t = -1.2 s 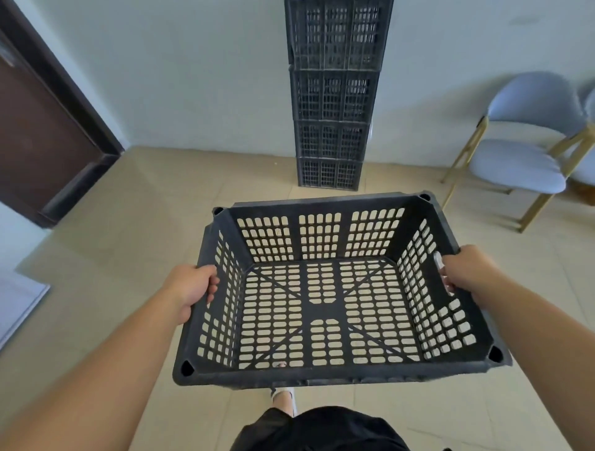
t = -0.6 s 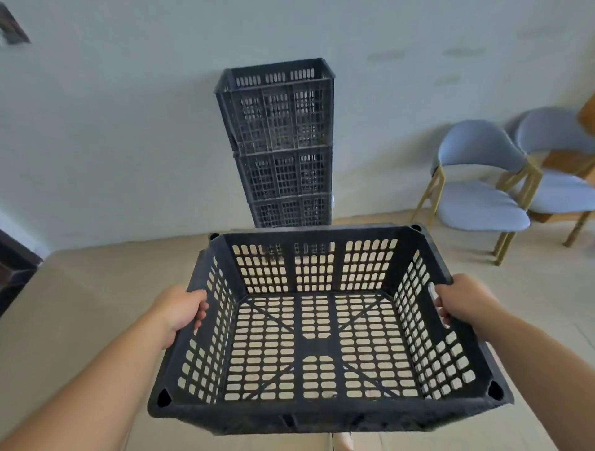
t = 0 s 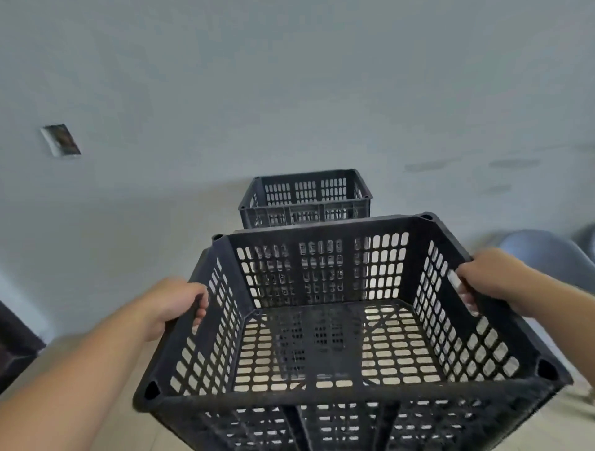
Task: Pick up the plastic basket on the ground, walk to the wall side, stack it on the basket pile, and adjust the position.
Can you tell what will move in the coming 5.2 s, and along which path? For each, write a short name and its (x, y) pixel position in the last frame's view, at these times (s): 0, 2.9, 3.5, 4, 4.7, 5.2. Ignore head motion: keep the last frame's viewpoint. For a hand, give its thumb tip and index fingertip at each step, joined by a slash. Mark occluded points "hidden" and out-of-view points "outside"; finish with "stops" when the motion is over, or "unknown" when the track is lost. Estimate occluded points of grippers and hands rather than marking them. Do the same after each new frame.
black plastic basket: (337, 335) (305, 145) (304, 152) (296, 146) stops
left hand: (200, 299)/(201, 309) (232, 122)/(244, 130) (226, 135)/(236, 142) (226, 146)/(229, 147) stops
right hand: (472, 280)/(467, 293) (373, 117)/(360, 123) (422, 116)/(411, 126) (359, 119)/(361, 131) stops

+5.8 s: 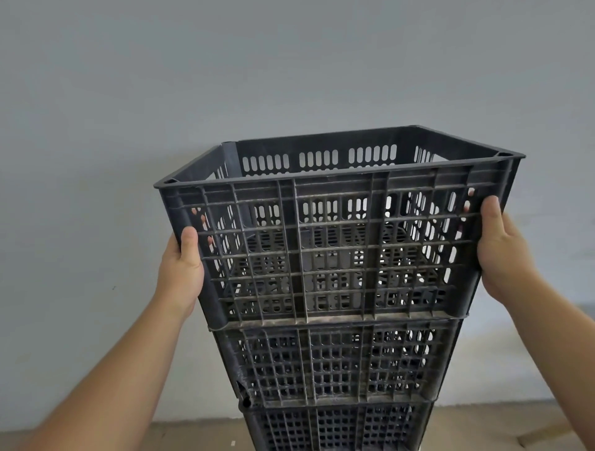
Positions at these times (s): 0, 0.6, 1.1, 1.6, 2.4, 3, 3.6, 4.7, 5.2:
black plastic basket: (337, 232) (338, 235) (338, 234) (337, 228) (343, 225) (325, 217) (319, 209) (322, 209) (321, 218)
left hand: (185, 226)/(187, 220) (174, 217)/(185, 215) (299, 120)/(287, 115) (303, 175)/(320, 164) (306, 144)/(298, 146) (246, 154)/(245, 146) (245, 162)/(243, 136) (301, 152)/(307, 128) (296, 157)/(293, 135)
right hand: (498, 195)/(462, 205) (495, 193)/(479, 193) (355, 113)/(369, 107) (342, 160)/(331, 162) (360, 120)/(360, 125) (401, 130)/(417, 124) (388, 146)/(410, 126) (333, 156)/(330, 128) (335, 154)/(337, 133)

